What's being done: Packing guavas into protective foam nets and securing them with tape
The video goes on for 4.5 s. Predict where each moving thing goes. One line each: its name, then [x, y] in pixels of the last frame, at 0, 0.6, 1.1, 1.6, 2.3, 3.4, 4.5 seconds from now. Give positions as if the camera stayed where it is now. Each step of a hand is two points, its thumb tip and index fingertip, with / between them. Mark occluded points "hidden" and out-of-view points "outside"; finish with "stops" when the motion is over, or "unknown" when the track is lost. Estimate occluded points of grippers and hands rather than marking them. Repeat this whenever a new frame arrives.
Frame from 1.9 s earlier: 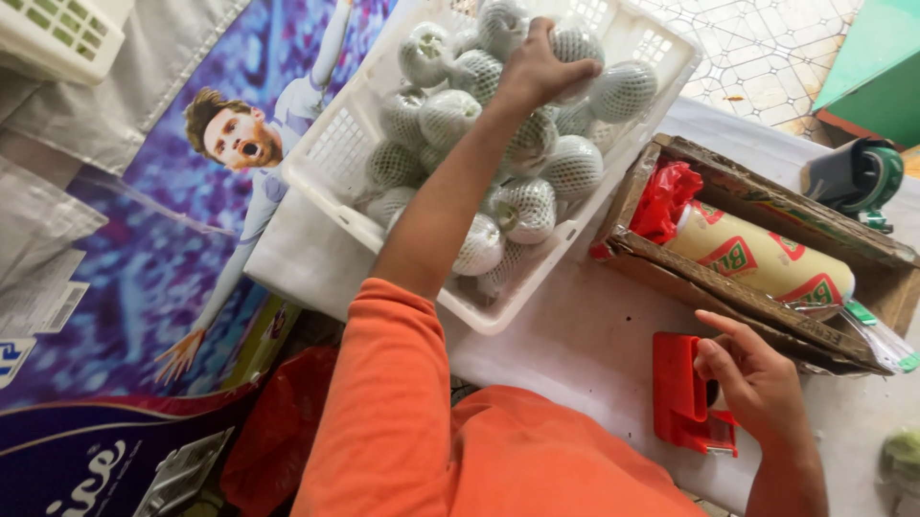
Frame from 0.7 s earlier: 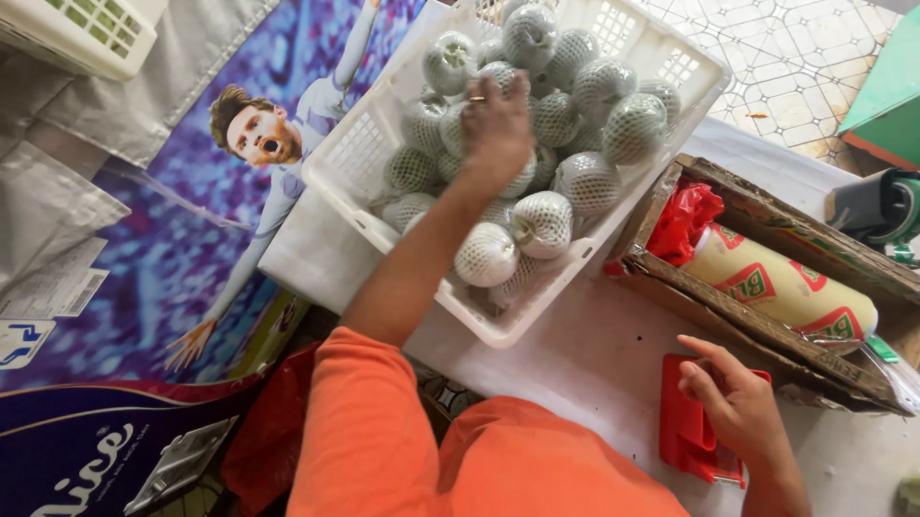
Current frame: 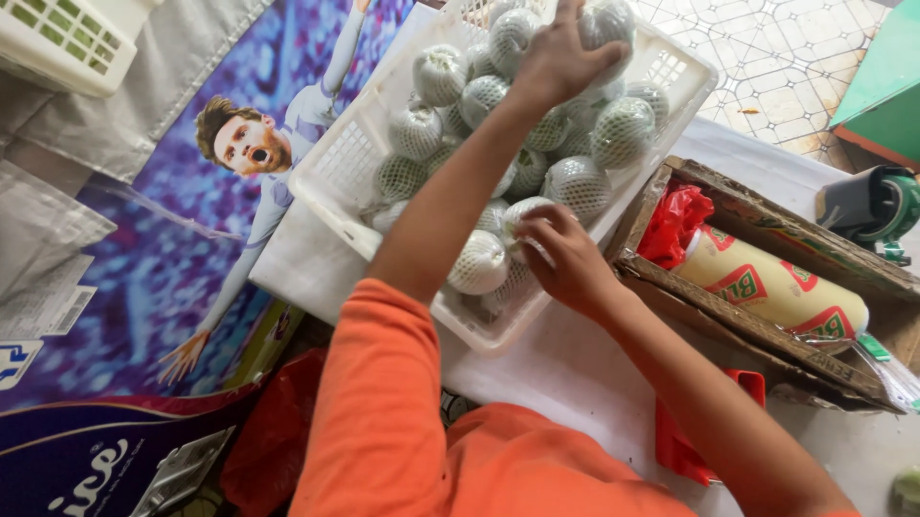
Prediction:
netted guava in clear film: [607, 26] [637, 24] [605, 25] stops
netted guava in clear film: [513, 40] [513, 40] outside [686, 57] [677, 71] stops
netted guava in clear film: [484, 101] [484, 101] [484, 101] [484, 101] [501, 90] [515, 75] [515, 46]
left hand: [627, 50]/[583, 4] [651, 13]/outside [546, 31]/outside [679, 89]/[661, 39] [509, 117]/[503, 71] [546, 138]/[546, 107] [543, 120]/[502, 33]
right hand: [521, 247]/[518, 235] [512, 228]/[514, 230] [503, 222]/[504, 223] [521, 233]/[527, 241] [503, 223]/[503, 222] [504, 229]/[506, 226] [509, 218]/[509, 214]

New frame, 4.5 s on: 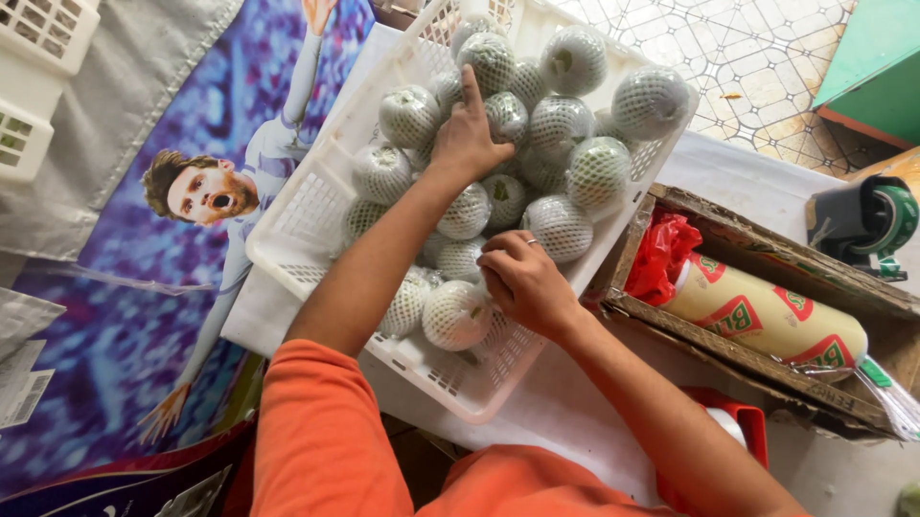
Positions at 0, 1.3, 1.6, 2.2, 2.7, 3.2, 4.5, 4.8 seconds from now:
netted guava in clear film: hidden [492, 147] [489, 142] [347, 118] [344, 114] [349, 111] [361, 116] [364, 117]
netted guava in clear film: [650, 102] [605, 82] [602, 88] [511, 21] [498, 23] [503, 10] [503, 25] [503, 25]
left hand: [514, 149]/[463, 61] [509, 187]/[519, 156] [502, 181]/[478, 116] [375, 141]/[310, 95] [374, 139]/[305, 91] [379, 136]/[302, 86] [394, 143]/[322, 90] [397, 147]/[330, 95]
right hand: [483, 267]/[483, 262] [597, 112]/[623, 48] [594, 134]/[618, 52] [498, 49]/outside [500, 60]/outside [487, 113]/[471, 38] [523, 169]/[505, 155] [537, 160]/[508, 137]

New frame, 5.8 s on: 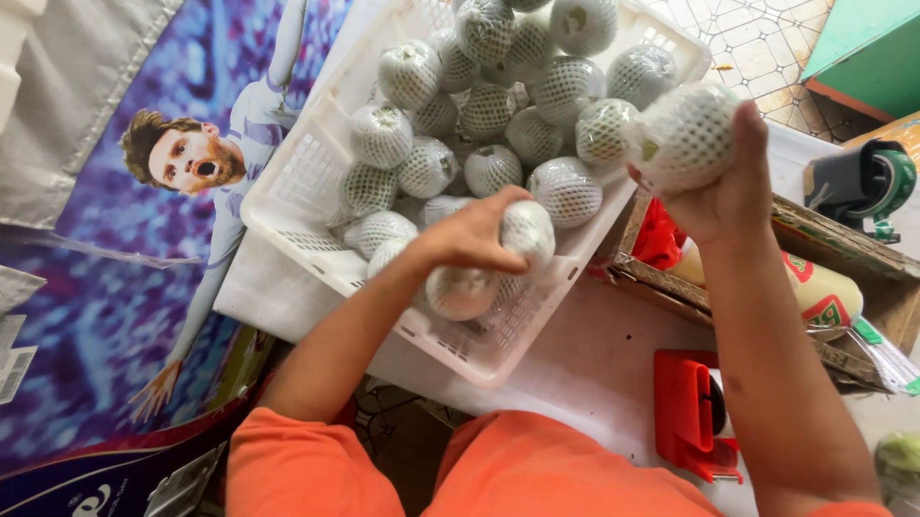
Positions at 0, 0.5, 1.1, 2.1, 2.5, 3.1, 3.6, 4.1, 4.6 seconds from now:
netted guava in clear film: [687, 136] [717, 183] [687, 213] [700, 237] [702, 243] [711, 250] [739, 270] [769, 287] [790, 310]
guava in open foam net: hidden [532, 230] [532, 230] [532, 230] [532, 230] [532, 230] [544, 228] [592, 213] [641, 360]
netted guava in clear film: [526, 236] [490, 94] [508, 139] [508, 139] [502, 133] [497, 111] [480, 148] stops
netted guava in clear film: [565, 191] [565, 191] [574, 198] [541, 41] [533, 54] stops
left hand: [522, 273]/[533, 202] [506, 85]/[469, 76] [573, 237]/[567, 154] [536, 92]/[498, 50] [533, 173]/[469, 153] [494, 127]/[491, 147] [529, 244]/[545, 199] [583, 266]/[567, 172] [648, 396]/[609, 312]
right hand: [749, 112]/[683, 98] [793, 167]/[718, 140] [761, 190]/[676, 173] [768, 222]/[679, 201] [770, 227]/[689, 209] [783, 241]/[709, 221] [815, 259]/[737, 235] [850, 291]/[761, 247] [872, 317]/[781, 270]

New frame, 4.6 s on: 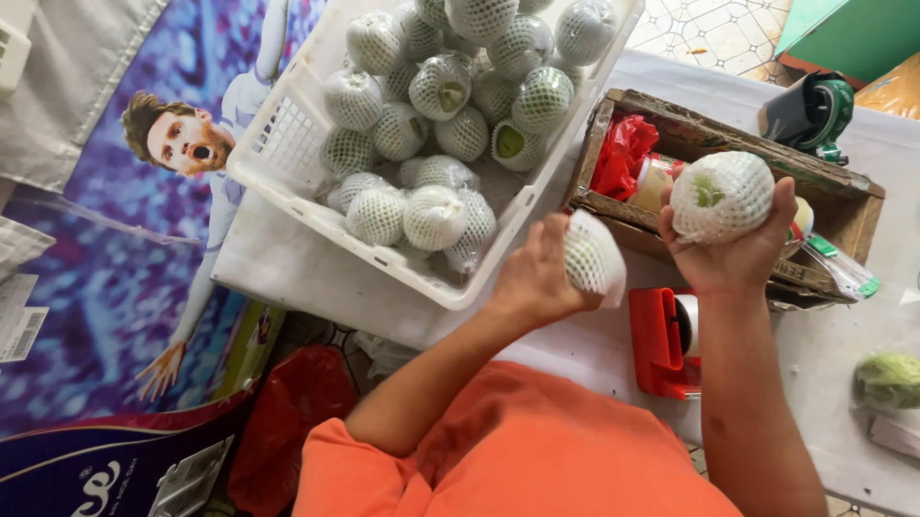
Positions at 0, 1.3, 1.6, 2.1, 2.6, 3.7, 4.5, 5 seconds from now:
netted guava in clear film: [722, 197] [717, 206] [718, 201] [729, 200] [702, 200] [668, 264] [691, 287] [690, 299]
guava in open foam net: [592, 258] [554, 233] stops
guava in open foam net: [516, 144] [516, 144] [527, 148] [524, 145] [568, 253] hidden [631, 332] [631, 332]
left hand: [605, 298]/[565, 226] [505, 149]/[504, 101] [516, 168]/[505, 113] [532, 181]/[505, 109] [573, 308]/[543, 242] [639, 263]/[654, 238] [685, 276]/[676, 272] [662, 302]/[661, 299]
right hand: [786, 184]/[713, 164] [774, 195]/[711, 176] [776, 191]/[716, 171] [788, 191]/[729, 170] [760, 187]/[701, 170] [730, 261]/[666, 235] [729, 285]/[682, 258] [743, 298]/[680, 279]

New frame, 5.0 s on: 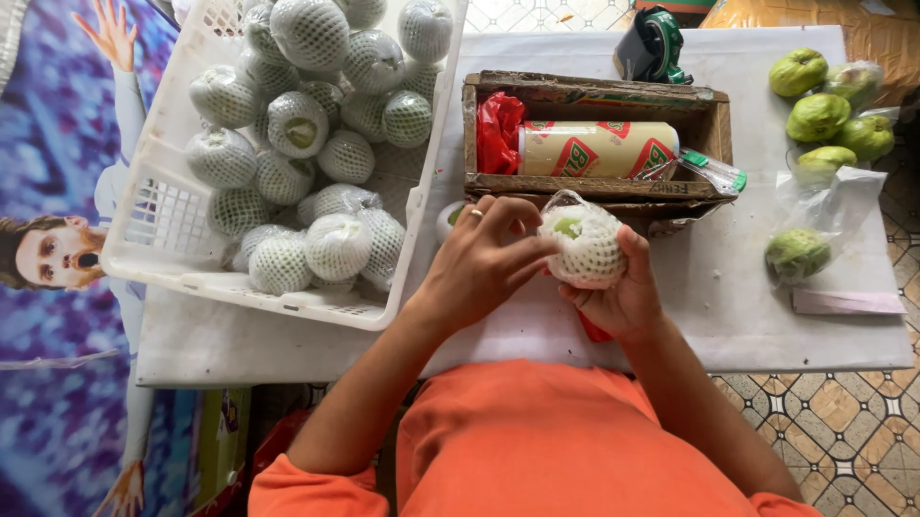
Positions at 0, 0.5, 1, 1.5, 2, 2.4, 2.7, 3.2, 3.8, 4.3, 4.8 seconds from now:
netted guava in clear film: [582, 244] [575, 256] [571, 277] [568, 277] [565, 287] [575, 271] [570, 279] [562, 252] [553, 253] [571, 287] [568, 287]
left hand: [551, 256]/[549, 253] [548, 253]/[559, 252] [534, 249]/[554, 243] [524, 211]/[536, 210] [537, 260]/[551, 260] [521, 214]/[531, 201] [544, 221]/[559, 214] [521, 197]/[532, 193] [543, 207]/[557, 202] [566, 233]/[582, 232] [573, 240]/[592, 239]
right hand: [631, 227]/[574, 229] [606, 240]/[561, 245] [602, 259]/[558, 262] [607, 268]/[565, 256] [596, 275]/[557, 251] [580, 285]/[598, 234] [643, 270]/[606, 230] [527, 316]/[591, 235] [636, 242]/[624, 226] [633, 228]/[611, 229] [607, 235]/[589, 238]

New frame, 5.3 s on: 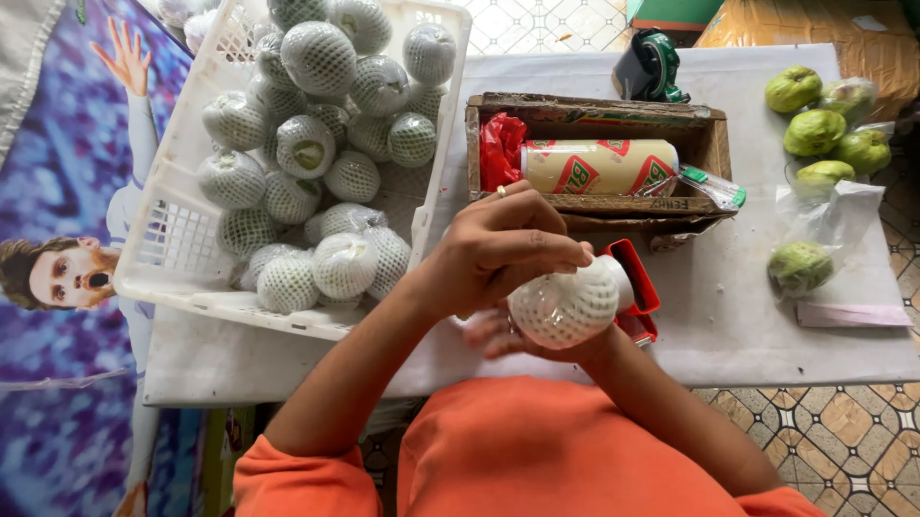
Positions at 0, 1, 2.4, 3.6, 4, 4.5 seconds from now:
netted guava in clear film: [565, 303] [591, 265] [617, 235] [634, 218] [640, 227] [639, 226]
left hand: [571, 261]/[584, 259] [567, 263]/[553, 249] [630, 267]/[585, 215] [673, 265]/[616, 179] [669, 265]/[622, 190] [651, 282]/[618, 180]
right hand: [626, 283]/[588, 237] [566, 311]/[636, 252] [642, 353]/[636, 363] [688, 351]/[675, 353] [681, 276]/[699, 211] [661, 254]/[670, 215]

